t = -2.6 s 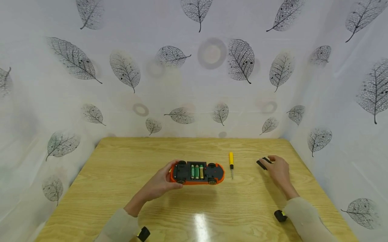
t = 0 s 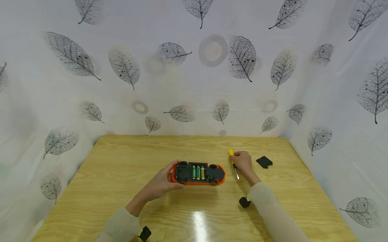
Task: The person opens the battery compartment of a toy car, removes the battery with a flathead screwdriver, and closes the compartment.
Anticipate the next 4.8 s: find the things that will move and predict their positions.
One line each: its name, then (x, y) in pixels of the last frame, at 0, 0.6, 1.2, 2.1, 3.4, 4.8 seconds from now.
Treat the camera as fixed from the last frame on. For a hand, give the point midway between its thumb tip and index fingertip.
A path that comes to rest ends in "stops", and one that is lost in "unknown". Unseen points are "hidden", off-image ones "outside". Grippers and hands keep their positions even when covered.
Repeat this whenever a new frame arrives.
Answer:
yellow-handled screwdriver: (233, 162) (235, 156) (235, 149) (221, 145) (208, 147) (206, 146)
right hand: (231, 156) (233, 149) (234, 141) (220, 140) (208, 143) (206, 141)

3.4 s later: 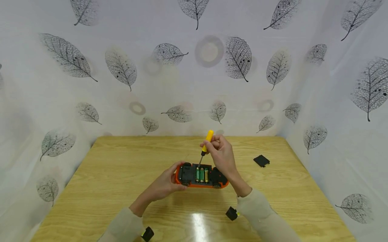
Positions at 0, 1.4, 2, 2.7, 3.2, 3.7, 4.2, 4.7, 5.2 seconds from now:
orange toy car: (202, 175) (202, 176) (201, 174) (199, 173) (199, 173) (199, 172) (198, 171) (198, 171) (196, 169)
yellow-handled screwdriver: (206, 147) (204, 146) (210, 143) (213, 153) (212, 157) (212, 157) (211, 158) (212, 163) (210, 168)
green AA battery: (198, 175) (198, 175) (197, 172) (196, 171) (195, 171) (195, 170) (195, 169) (194, 169) (193, 167)
right hand: (205, 142) (203, 141) (211, 137) (214, 149) (212, 153) (212, 154) (211, 156) (212, 161) (209, 168)

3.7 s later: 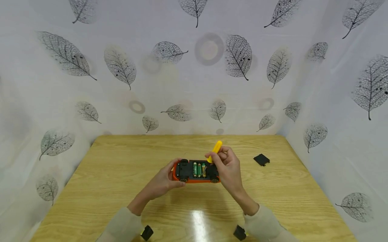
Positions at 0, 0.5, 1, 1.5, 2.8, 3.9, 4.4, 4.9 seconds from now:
yellow-handled screwdriver: (212, 156) (211, 157) (212, 162) (210, 167) (219, 154) (214, 154) (211, 149) (210, 146)
right hand: (212, 153) (211, 155) (212, 160) (209, 167) (222, 151) (215, 152) (212, 147) (210, 143)

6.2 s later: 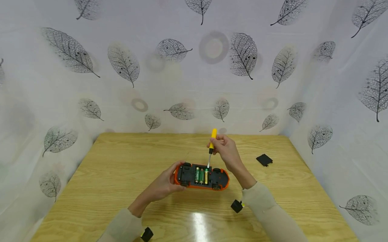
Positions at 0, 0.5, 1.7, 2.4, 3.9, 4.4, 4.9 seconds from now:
orange toy car: (201, 176) (199, 177) (195, 174) stops
yellow-handled screwdriver: (212, 146) (218, 142) (237, 143) (245, 151) (243, 161) stops
green AA battery: (197, 175) (195, 175) (191, 172) stops
left hand: (186, 175) (184, 175) (180, 174) stops
right hand: (210, 139) (217, 135) (237, 136) (243, 145) (242, 156) (241, 158) (240, 161)

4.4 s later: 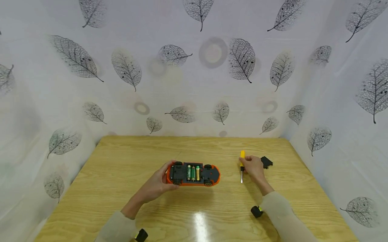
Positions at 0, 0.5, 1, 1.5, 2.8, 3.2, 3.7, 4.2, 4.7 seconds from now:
right hand: (241, 160) (240, 163) (238, 164) (239, 164) (237, 151) (221, 152) (206, 159) (198, 163) (194, 168)

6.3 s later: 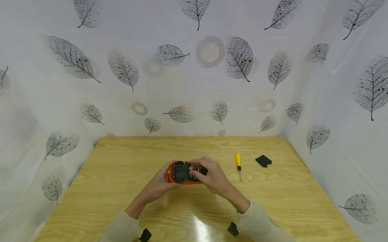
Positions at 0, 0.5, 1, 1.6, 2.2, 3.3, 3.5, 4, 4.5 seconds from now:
orange toy car: (195, 173) (195, 174) (191, 173) (189, 171) stops
green AA battery: (192, 171) (193, 171) (210, 166) (232, 160) (243, 163) (251, 176) (250, 177) (249, 182) (249, 183)
left hand: (180, 173) (181, 174) (178, 173) (175, 172) stops
right hand: (189, 170) (193, 171) (209, 163) (231, 156) (243, 158) (250, 170) (249, 172) (247, 177) (247, 177)

